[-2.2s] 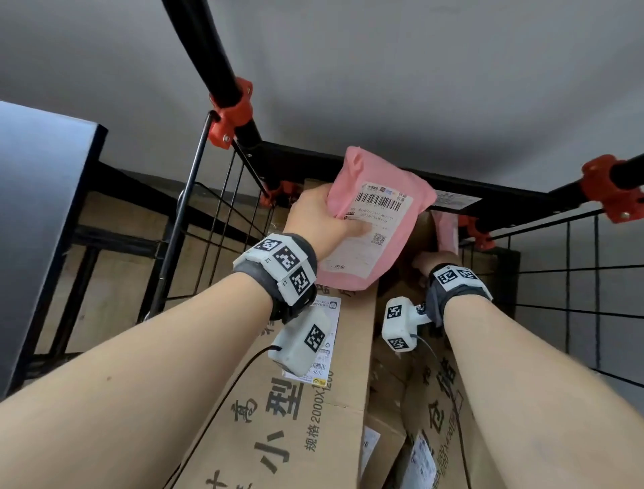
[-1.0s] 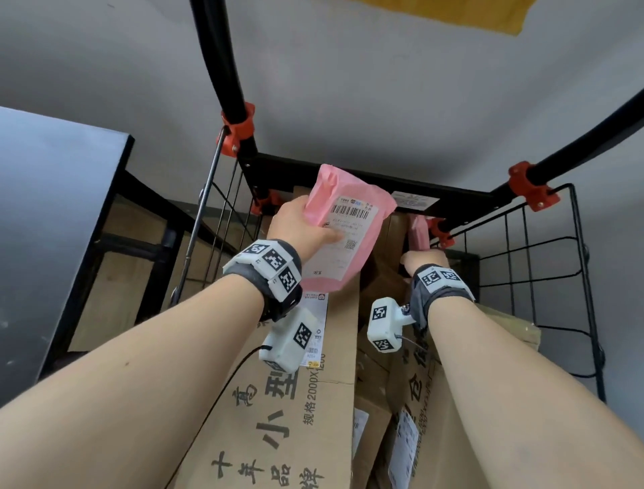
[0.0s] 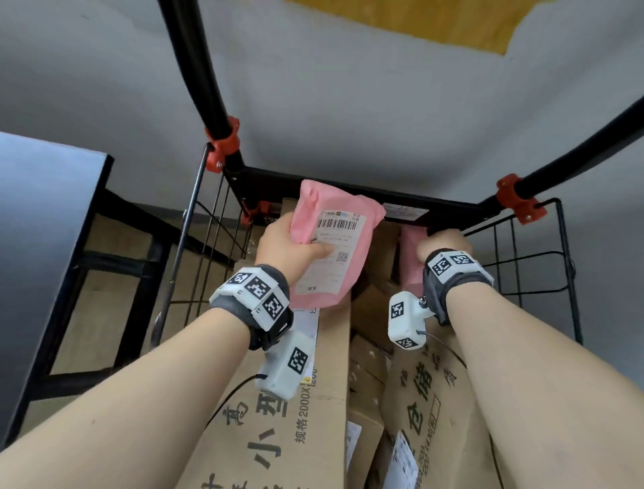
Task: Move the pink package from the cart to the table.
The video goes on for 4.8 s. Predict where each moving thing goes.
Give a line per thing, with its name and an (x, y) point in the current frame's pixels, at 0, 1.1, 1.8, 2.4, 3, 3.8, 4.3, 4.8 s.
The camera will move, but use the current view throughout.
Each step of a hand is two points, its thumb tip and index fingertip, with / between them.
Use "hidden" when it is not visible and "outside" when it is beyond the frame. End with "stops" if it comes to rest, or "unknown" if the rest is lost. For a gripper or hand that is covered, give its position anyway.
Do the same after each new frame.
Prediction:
second pink package: (412, 257) (470, 339) hidden hidden hidden outside hidden hidden
left hand: (333, 246)/(321, 226) (333, 283)/(325, 249) unknown
right hand: (427, 241)/(427, 255) (588, 323)/(556, 325) unknown

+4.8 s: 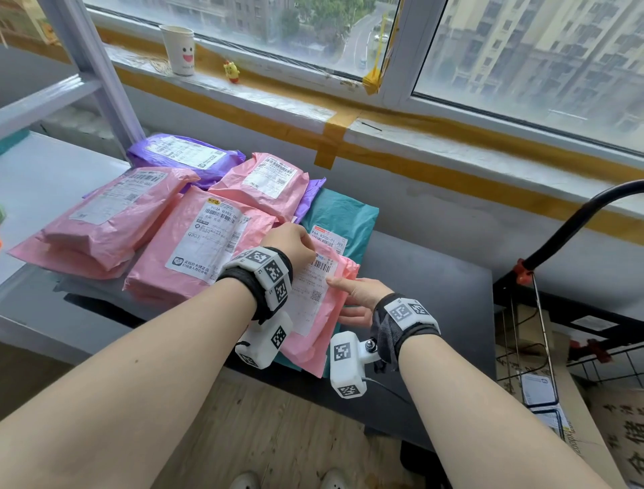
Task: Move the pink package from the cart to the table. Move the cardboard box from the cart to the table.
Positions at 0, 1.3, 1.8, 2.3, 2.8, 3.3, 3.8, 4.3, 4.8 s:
pink package with white label: (312, 299) (318, 260) (315, 253) stops
large flat printed cardboard box: (548, 408) (548, 408) (548, 408) (548, 408) (548, 408) (548, 408) (577, 436) (581, 437) outside
left hand: (311, 251)/(317, 255) (310, 226)/(315, 227) (343, 210)/(346, 197) (546, 299)/(553, 270) outside (609, 439)/(595, 414) (534, 422)/(513, 402) (523, 407)/(493, 392) (579, 394)/(543, 390)
right hand: (323, 286)/(330, 288) (328, 246)/(334, 258) (393, 237)/(399, 226) (583, 334)/(588, 308) outside outside (593, 455)/(589, 458) (607, 459)/(592, 454) outside

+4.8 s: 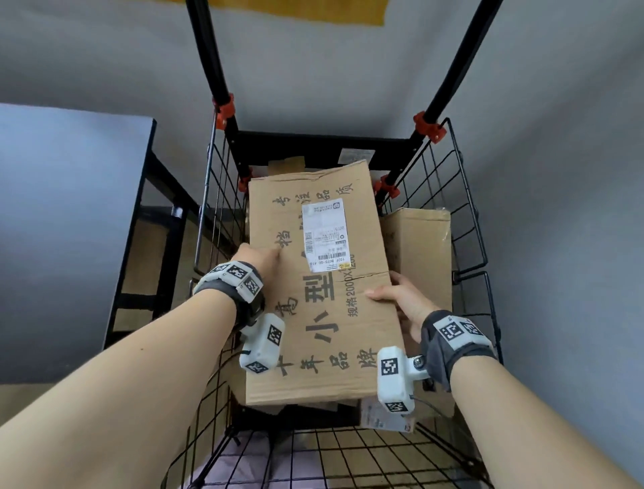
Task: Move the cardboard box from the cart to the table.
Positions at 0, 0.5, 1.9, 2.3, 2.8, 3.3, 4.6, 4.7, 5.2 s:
large flat printed cardboard box: (317, 282) (334, 190) outside outside outside stops
large thick printed cardboard box: (421, 257) (421, 257) (421, 257) (421, 257) (421, 257) (421, 257) (416, 286) (416, 284) (391, 249)
left hand: (278, 246)/(256, 253) (255, 138)/(228, 142) outside outside outside (233, 194)/(266, 155) (375, 280)/(377, 255) (368, 279)/(371, 252) (344, 242)/(341, 205)
right hand: (364, 296)/(380, 274) (405, 217)/(429, 178) outside/(7, 235) outside outside/(22, 133) (382, 277)/(379, 252) (391, 313)/(450, 272) (392, 310)/(450, 271) (402, 264)/(451, 198)

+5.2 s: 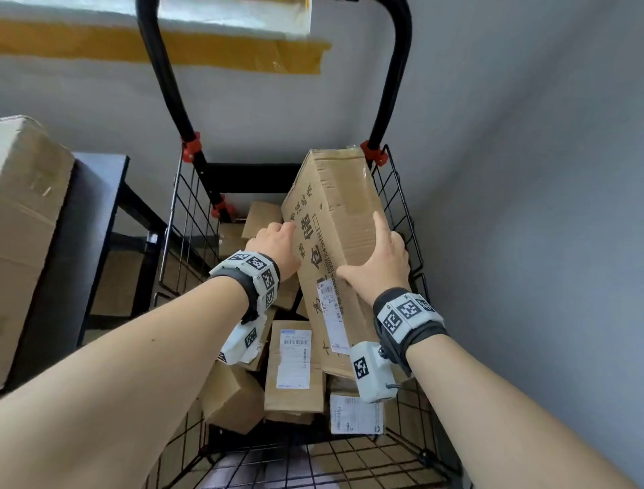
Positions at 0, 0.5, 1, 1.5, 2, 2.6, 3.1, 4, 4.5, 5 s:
large thick printed cardboard box: (337, 257) (269, 204) (250, 202) (278, 143) (267, 79) outside outside outside stops
left hand: (294, 253)/(292, 222) (201, 182)/(149, 97) (169, 199)/(192, 84) (215, 150)/(191, 43) (162, 150)/(95, 65) outside outside outside (85, 255)/(118, 205) (291, 287)/(296, 259)
right hand: (339, 268)/(377, 210) (284, 212)/(296, 122) (252, 205)/(211, 114) (387, 168)/(450, 114) (294, 203)/(313, 191) outside/(2, 113) outside outside (191, 290)/(185, 271) (356, 315)/(345, 309)

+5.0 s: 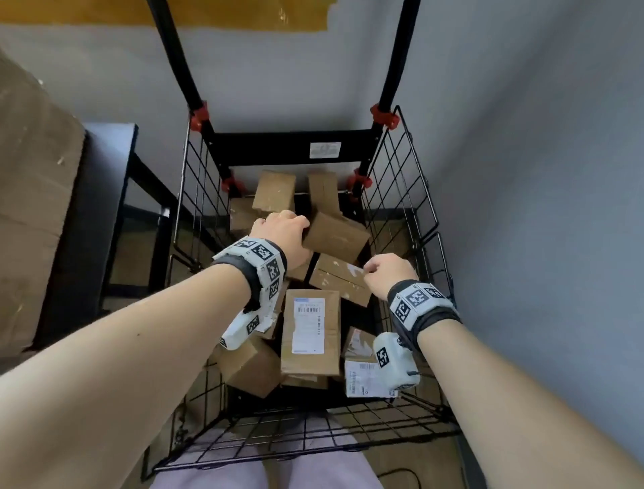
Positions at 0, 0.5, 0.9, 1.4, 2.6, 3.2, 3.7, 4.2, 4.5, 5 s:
small cardboard box with white label: (311, 331) (311, 331) (311, 329) (312, 320) outside outside outside outside outside outside
left hand: (304, 247)/(308, 221) (294, 292)/(288, 277) (295, 312)/(284, 306) (302, 302)/(289, 303) outside unknown
right hand: (370, 276)/(359, 271) (347, 316)/(344, 309) (330, 334)/(343, 318) (325, 328)/(332, 316) outside unknown

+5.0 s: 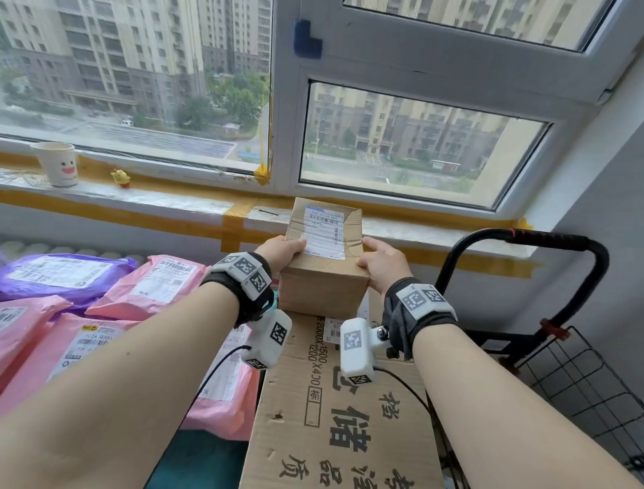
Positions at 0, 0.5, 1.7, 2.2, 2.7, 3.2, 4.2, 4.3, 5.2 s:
small cardboard box with white label: (324, 254) (343, 268) (343, 268) hidden hidden hidden hidden hidden hidden
small cardboard box with yellowish label: outside outside outside outside outside outside outside outside (574, 456)
left hand: (307, 237)/(299, 245) (368, 234)/(370, 194) outside (603, 466)/(584, 443) (517, 476)/(502, 469) outside unknown
right hand: (356, 264)/(357, 241) (406, 262)/(399, 235) outside outside outside outside outside outside (605, 460)/(587, 439)

